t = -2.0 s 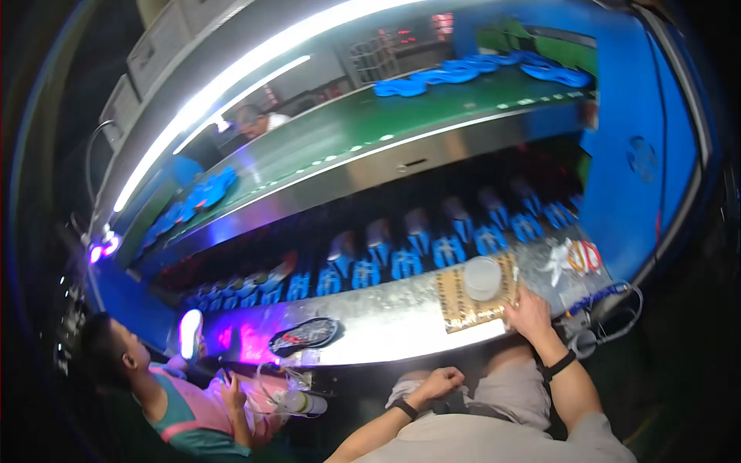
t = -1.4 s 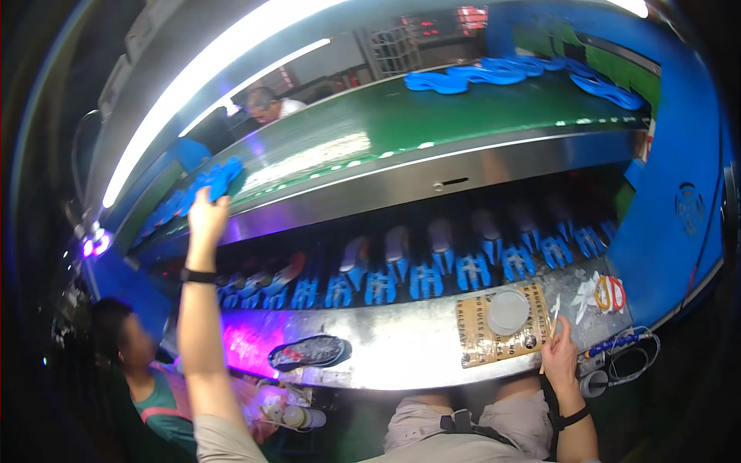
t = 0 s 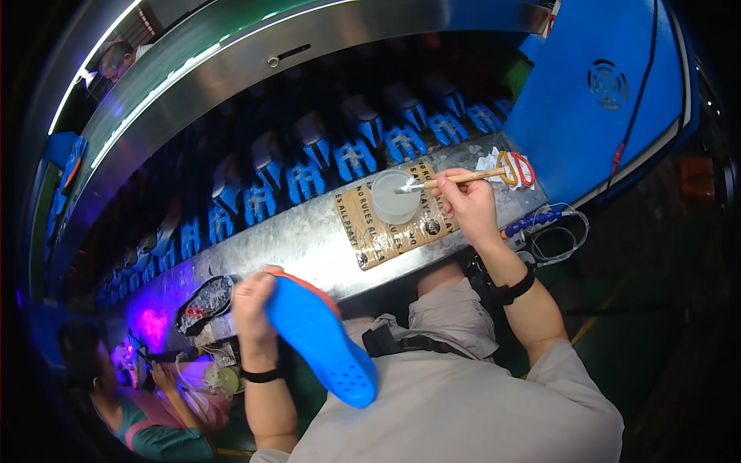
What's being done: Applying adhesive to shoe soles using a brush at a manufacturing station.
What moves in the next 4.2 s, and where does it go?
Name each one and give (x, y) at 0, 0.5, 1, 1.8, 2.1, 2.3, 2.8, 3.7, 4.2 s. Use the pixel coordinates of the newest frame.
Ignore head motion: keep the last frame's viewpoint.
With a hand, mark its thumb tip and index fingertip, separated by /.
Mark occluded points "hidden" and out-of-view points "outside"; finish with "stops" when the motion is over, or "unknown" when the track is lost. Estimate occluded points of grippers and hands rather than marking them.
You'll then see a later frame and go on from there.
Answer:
wooden-handled glue brush: (454, 179) (441, 178) (424, 217) (396, 259) (394, 235) (391, 244) (392, 273) (428, 184) (395, 232)
blue shoe sole: (321, 338) (332, 314) (327, 296) (326, 302) (329, 309) (327, 310) (319, 306) (302, 298) (308, 292)
left hand: (262, 277)/(275, 263) (321, 329)/(346, 296) (320, 313)/(328, 280) (314, 316)/(331, 286) (317, 322)/(335, 294) (313, 321)/(332, 294) (308, 320)/(322, 290) (287, 321)/(318, 290) (308, 337)/(313, 284)
right hand: (440, 180)/(437, 179) (423, 184)/(423, 183) (409, 220)/(402, 215) (383, 266)/(376, 262) (381, 241)/(373, 236) (377, 250)/(370, 243) (377, 278)/(369, 273) (409, 189)/(410, 187) (380, 240)/(373, 229)

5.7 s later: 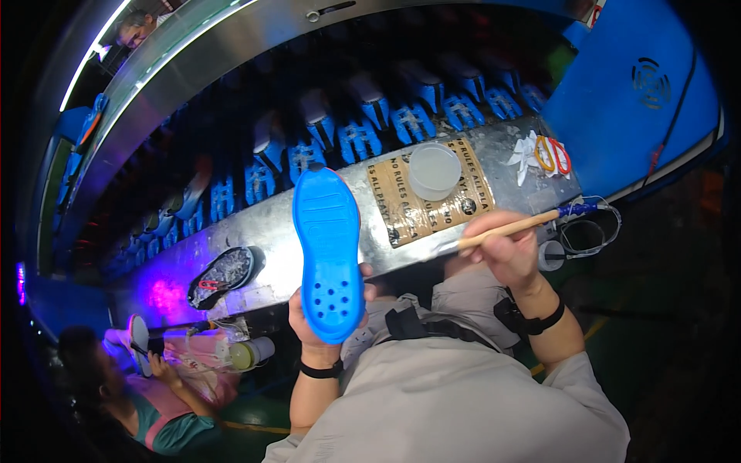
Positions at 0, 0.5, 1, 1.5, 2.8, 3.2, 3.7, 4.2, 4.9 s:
wooden-handled glue brush: (500, 231) (504, 184) (491, 186) (495, 195) (494, 191) (497, 185) (479, 162) (472, 189) (429, 225)
blue shoe sole: (329, 255) (308, 253) (369, 102) outside outside outside hidden hidden hidden
blue shoe sole: hidden hidden (72, 113) (72, 113) (101, 100) (190, 112) (347, 250) (339, 227) (350, 240)
left hand: (299, 289)/(346, 252) (283, 287)/(319, 259) (293, 99)/(401, 105) outside (91, 134)/(95, 140) (194, 181)/(192, 179) (309, 280)/(348, 263) (335, 268)/(358, 238) (353, 300)/(362, 252)
right hand: (482, 243)/(464, 231) (497, 183)/(495, 166) (485, 186)/(485, 172) (488, 190)/(485, 175) (483, 183)/(485, 173) (485, 178)/(484, 170) (459, 165)/(457, 169) (453, 189)/(446, 187) (408, 229)/(402, 219)

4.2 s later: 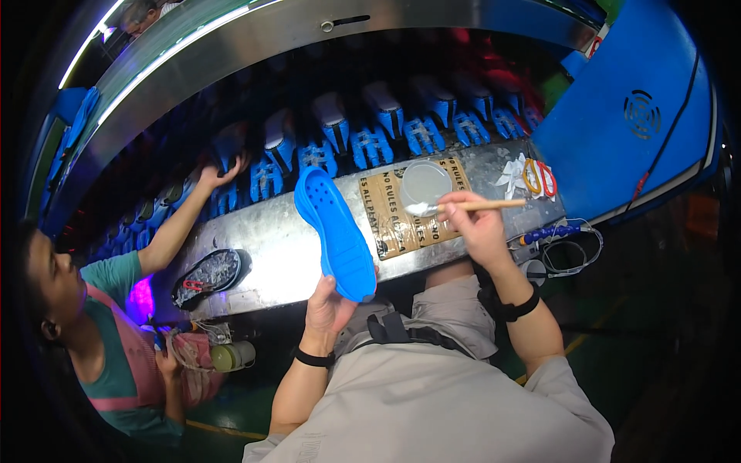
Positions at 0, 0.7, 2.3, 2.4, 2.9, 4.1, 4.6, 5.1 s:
wooden-handled glue brush: (467, 206) (425, 239) (455, 222) (462, 192) (455, 188) (408, 282) (408, 301) (479, 220)
blue shoe sole: (336, 235) (347, 248) (320, 236) (324, 240) (325, 242) (331, 251) (319, 247) (305, 232)
left hand: (330, 275)/(353, 247) (348, 307)/(356, 261) (322, 302)/(332, 254) (319, 300)/(335, 257) (317, 300)/(337, 258) (310, 307)/(342, 269) (301, 302)/(329, 262) (306, 303)/(314, 251)
right hand: (448, 205)/(442, 203) (404, 241)/(399, 231) (428, 230)/(424, 222) (440, 193)/(440, 187) (438, 187)/(439, 185) (383, 279)/(379, 268) (380, 304)/(376, 295) (465, 212)/(464, 196)

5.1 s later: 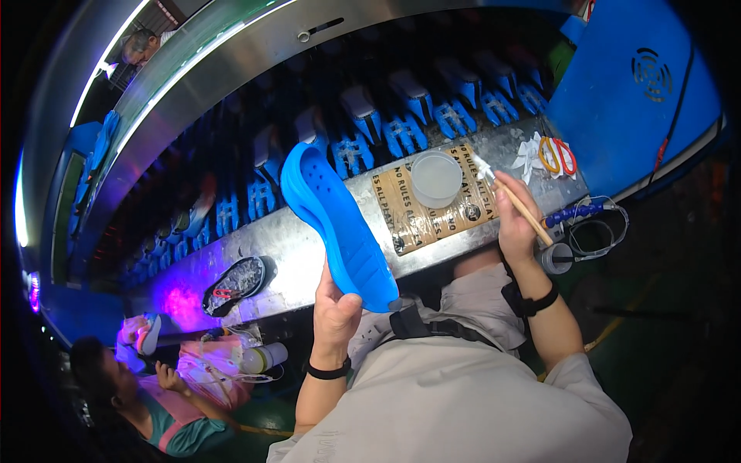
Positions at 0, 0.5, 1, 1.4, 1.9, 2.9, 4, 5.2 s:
wooden-handled glue brush: (514, 200) (510, 204) (502, 204) (498, 203) (512, 175) (433, 235) (430, 258) (475, 172)
blue shoe sole: (339, 228) (361, 167) outside stops
blue shoe sole: hidden (90, 138) (90, 138) (102, 134) (124, 171) (358, 286) (345, 281) (337, 277)
left hand: (353, 297)/(353, 245) (259, 210)/(356, 182) (137, 85)/(118, 90) (101, 156)/(101, 162) (74, 223)/(76, 210) (349, 315)/(373, 280) (338, 318)/(353, 274) (326, 315)/(342, 272)
right hand: (500, 194)/(498, 177) (496, 192)/(493, 180) (494, 195)/(492, 183) (489, 196)/(488, 183) (495, 171)/(491, 165) (411, 242)/(406, 233) (405, 267)/(398, 259) (452, 179)/(452, 176)

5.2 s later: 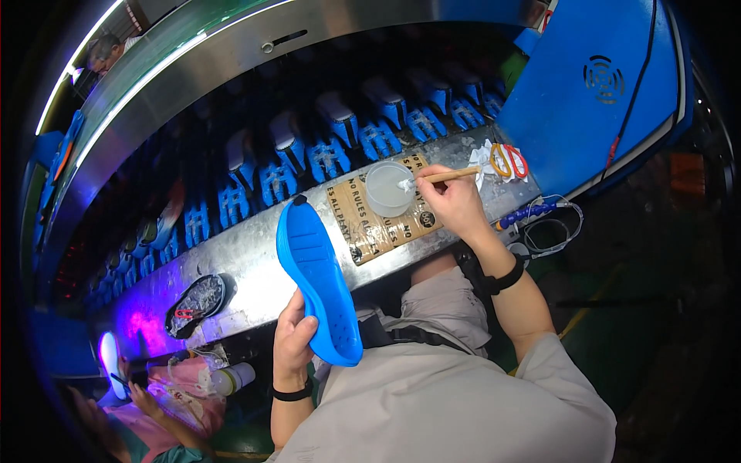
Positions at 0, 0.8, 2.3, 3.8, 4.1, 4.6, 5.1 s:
wooden-handled glue brush: (442, 176) (391, 229) (464, 203) (450, 212) (463, 189) (429, 178) (402, 218)
blue shoe sole: (318, 281) (323, 285) (298, 189) outside stops
blue shoe sole: hidden hidden hidden (71, 147) (71, 154) (279, 278) (270, 267)
left hand: (313, 319)/(320, 277) (317, 323)/(325, 280) (230, 211)/(304, 200) (56, 166)/(59, 183) (80, 184)/(83, 180) (262, 301)/(294, 272) (286, 314)/(291, 270)
right hand: (422, 183)/(421, 181) (368, 240)/(361, 230) (452, 198)/(451, 186) (438, 205)/(436, 195) (447, 187)/(444, 180) (410, 185)/(409, 181) (384, 220)/(379, 211)

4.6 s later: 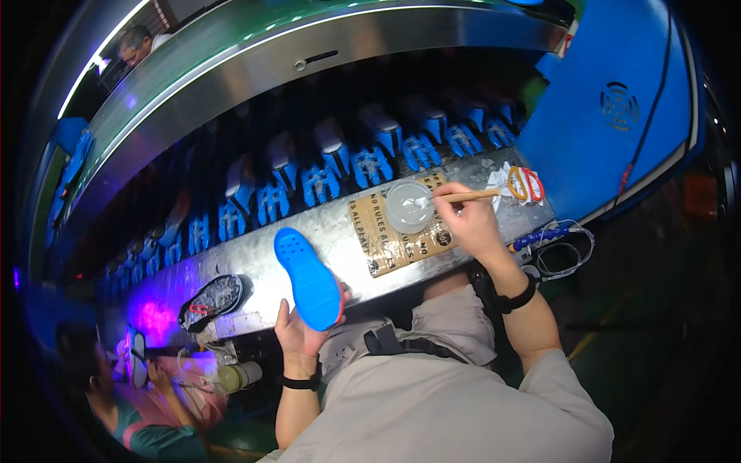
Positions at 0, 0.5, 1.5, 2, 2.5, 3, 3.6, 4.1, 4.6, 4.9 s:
wooden-handled glue brush: (456, 197) (430, 232) (400, 281) (404, 290) (401, 297) (405, 299) (476, 218) (466, 224) (463, 227) (460, 229)
blue shoe sole: (309, 279) (303, 268) (304, 272) (296, 270) (303, 271) (294, 272) (278, 274) (254, 133) (232, 2) (232, 2)
left hand: (289, 300)/(321, 275) (313, 313)/(319, 273) (316, 336)/(325, 281) (312, 340)/(315, 280) (313, 344)/(321, 283) (295, 339)/(315, 285) (234, 319)/(286, 283) (149, 208)/(247, 150) (104, 139)/(92, 122) (76, 165)/(81, 171)
right hand: (438, 201)/(437, 198) (413, 233)/(409, 224) (378, 291)/(373, 285) (377, 305)/(371, 297) (372, 302)/(369, 295) (380, 315)/(372, 312) (463, 212)/(462, 201) (457, 218)/(455, 208) (455, 223)/(452, 212) (450, 223)/(449, 211)

